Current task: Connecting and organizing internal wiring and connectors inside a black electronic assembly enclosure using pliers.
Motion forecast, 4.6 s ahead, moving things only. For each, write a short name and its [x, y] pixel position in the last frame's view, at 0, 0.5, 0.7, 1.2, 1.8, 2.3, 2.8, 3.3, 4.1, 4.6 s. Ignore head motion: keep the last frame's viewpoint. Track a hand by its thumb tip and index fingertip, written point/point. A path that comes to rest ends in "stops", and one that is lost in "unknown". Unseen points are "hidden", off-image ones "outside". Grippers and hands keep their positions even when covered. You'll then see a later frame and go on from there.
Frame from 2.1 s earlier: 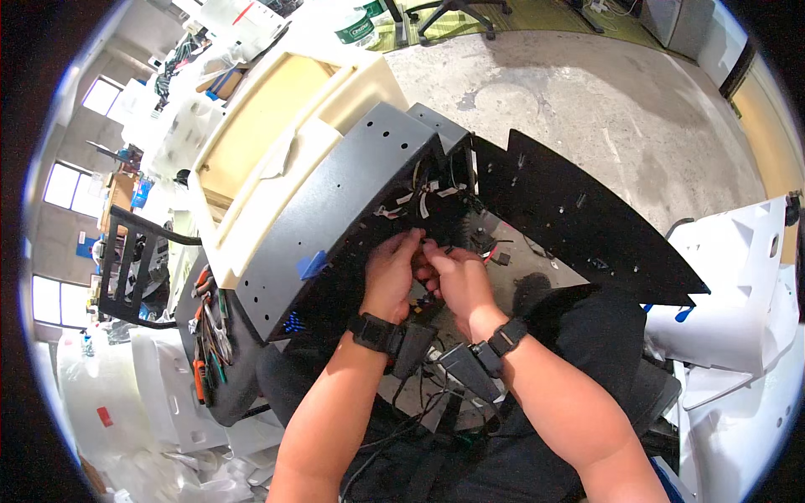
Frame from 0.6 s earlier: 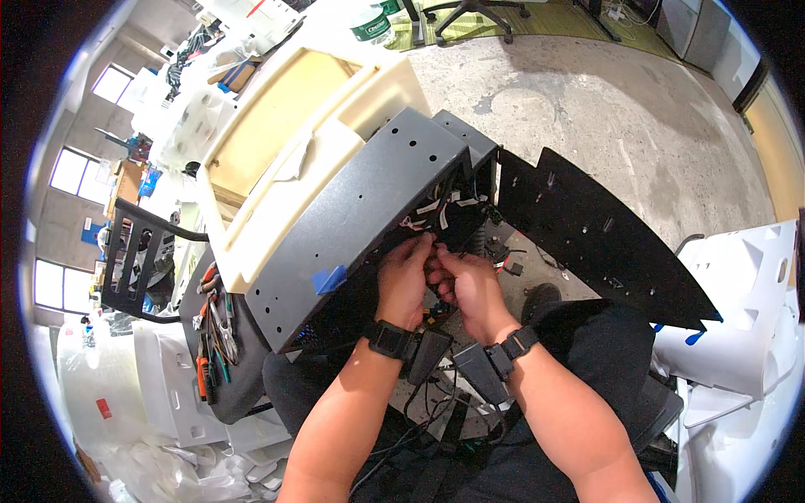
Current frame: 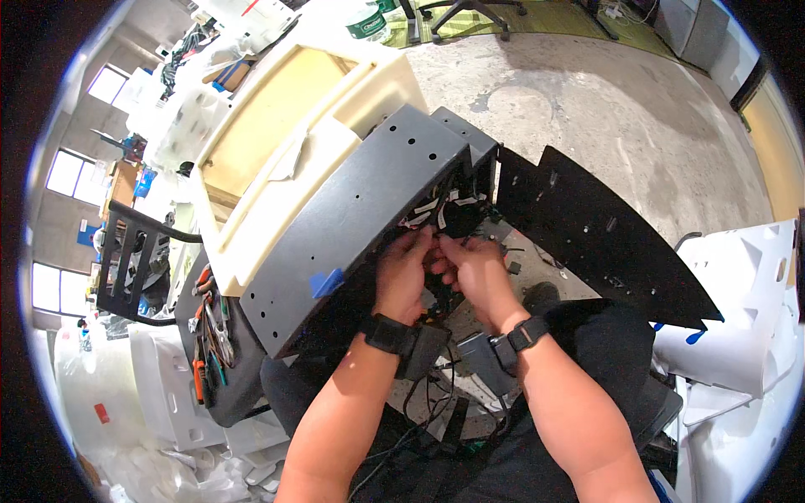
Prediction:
right hand: [442, 237]/[433, 254] [442, 237]/[436, 256] [440, 241]/[437, 247] [452, 241]/[438, 260] [445, 249]/[458, 256] [438, 257]/[456, 253] [439, 251]/[444, 268] [450, 249]/[450, 271] [452, 236]/[434, 253] [434, 260]/[453, 255]

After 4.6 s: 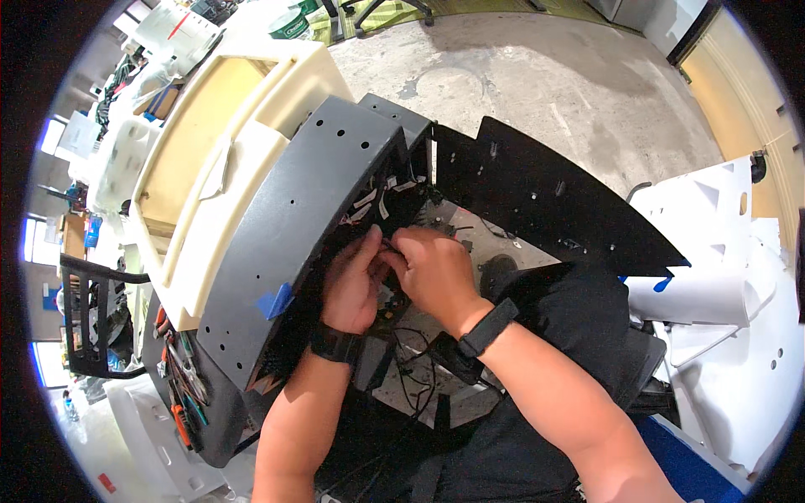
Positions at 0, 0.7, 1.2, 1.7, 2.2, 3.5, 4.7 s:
left hand: [372, 235]/[381, 240] [366, 234]/[380, 236] [370, 234]/[385, 232] [306, 258]/[337, 259] [366, 245]/[367, 250] [365, 234]/[376, 239] [365, 229]/[379, 230]
right hand: [380, 254]/[399, 245] [387, 244]/[396, 249] [385, 231]/[372, 249] [388, 253]/[403, 253] [397, 258]/[400, 261] [385, 234]/[375, 269] [388, 231]/[377, 257]

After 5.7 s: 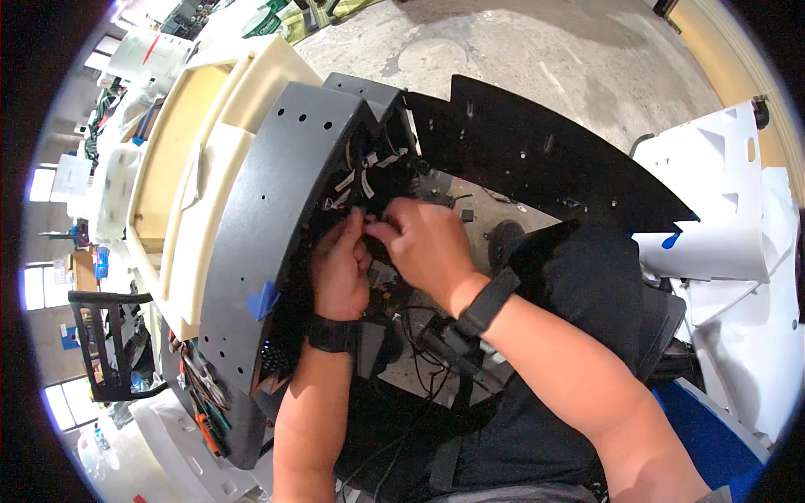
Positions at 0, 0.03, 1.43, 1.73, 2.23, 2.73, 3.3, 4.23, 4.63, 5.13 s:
left hand: [354, 212]/[365, 217] [352, 212]/[364, 216] [352, 212]/[363, 213] [352, 211]/[365, 206] [359, 213]/[370, 220] [350, 214]/[359, 222] [368, 222]/[380, 219] [405, 221]/[416, 216] [403, 228]/[414, 218] [366, 214]/[380, 213]
right hand: [370, 226]/[387, 227] [368, 228]/[386, 226] [374, 217]/[387, 233] [382, 202]/[382, 231] [374, 235]/[382, 238] [377, 221]/[384, 252] [381, 208]/[397, 232] [417, 207]/[414, 236] [412, 209]/[418, 217] [382, 227]/[386, 233]

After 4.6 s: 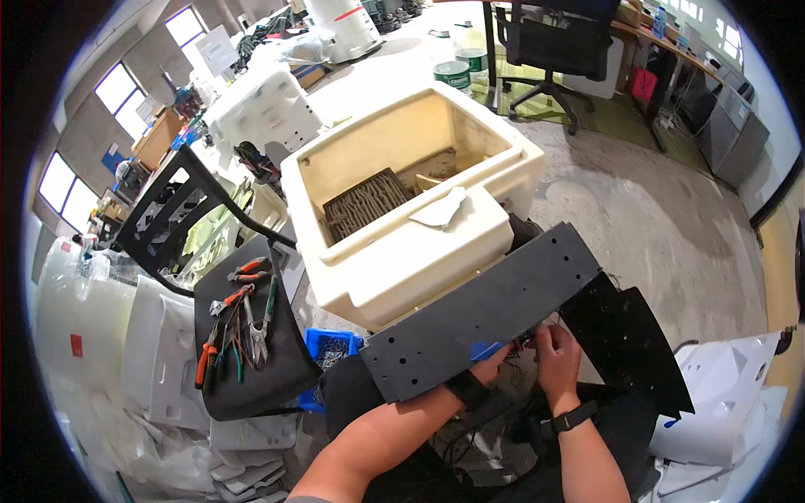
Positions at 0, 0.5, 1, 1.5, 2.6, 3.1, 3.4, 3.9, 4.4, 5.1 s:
dark grey metal enclosure: [483, 317] [483, 317] [483, 317] [483, 317] [483, 317] [483, 317] [483, 317] [483, 317] [495, 302] [533, 315]
left hand: [505, 331]/[513, 327] [503, 310]/[507, 314] [503, 304]/[502, 310] [498, 304]/[502, 306] [496, 310]/[499, 307] [482, 289]/[488, 288] [488, 311]/[495, 312] [492, 341]/[498, 341] [462, 390]/[476, 362] [447, 368]/[488, 290]
right hand: [538, 326]/[534, 332] [512, 326]/[508, 331] [518, 317]/[499, 338] [515, 320]/[517, 327] [538, 338]/[539, 334] [548, 349]/[548, 340] [535, 347]/[535, 336] [513, 328]/[512, 327] [508, 323]/[509, 322] [510, 323]/[510, 320]

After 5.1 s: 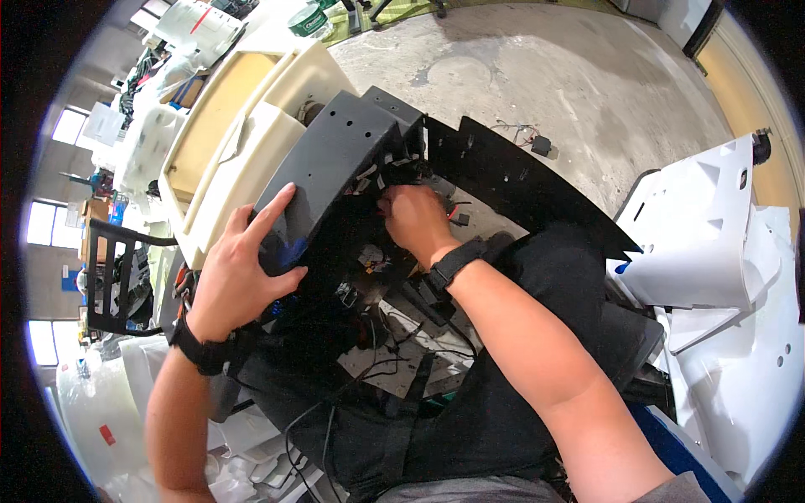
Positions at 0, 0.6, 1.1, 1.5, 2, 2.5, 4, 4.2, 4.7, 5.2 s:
dark grey metal enclosure: [317, 182] [304, 186] [225, 216] [211, 223] [218, 245] [234, 236] [276, 258] [251, 272] [188, 295] [166, 311]
thin black hex key: hidden hidden [409, 221] [322, 160] [318, 163] [329, 171] [365, 114] [346, 137] [330, 144] hidden
left hand: [287, 272]/[281, 183] [290, 270]/[289, 176] [308, 263]/[305, 172] [313, 267]/[310, 175] [209, 241]/[204, 206] [262, 157]/[250, 129] [281, 373]/[284, 372] [250, 365]/[252, 356] [297, 307]/[261, 231] [304, 291]/[278, 217]
right hand: [385, 207]/[387, 205] [416, 225]/[424, 227] [430, 244]/[431, 248] [333, 183]/[335, 186] [334, 186]/[336, 193] [344, 195]/[345, 199] [383, 146]/[382, 153] [365, 164]/[366, 170] [352, 172]/[353, 181] [368, 177]/[382, 189]

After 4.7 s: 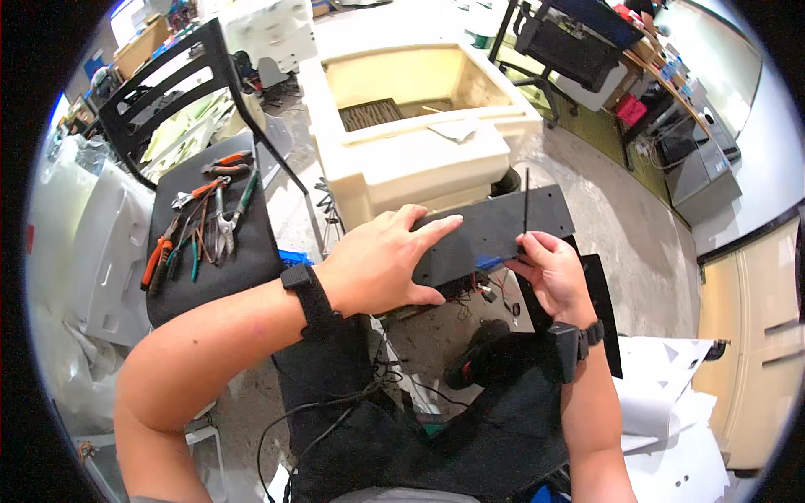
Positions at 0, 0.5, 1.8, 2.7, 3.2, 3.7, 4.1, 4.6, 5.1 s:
dark grey metal enclosure: [475, 241] [483, 234] [501, 218] [468, 232] [482, 238] [506, 243] [490, 233] [496, 238] [483, 260]
left hand: [435, 296]/[452, 219] [442, 287]/[463, 219] [455, 290]/[471, 235] [487, 231]/[476, 225] [489, 238]/[482, 224] [240, 309]/[240, 302] [247, 321]/[257, 320] [315, 338]/[320, 341] [301, 323]/[309, 324]
right hand: [528, 235]/[518, 238] [561, 255]/[555, 265] [217, 210]/[227, 213] [554, 226]/[543, 250] [543, 236]/[526, 244] [546, 239]/[540, 240] [531, 231]/[523, 234] [534, 230]/[527, 230] [530, 243]/[520, 240]

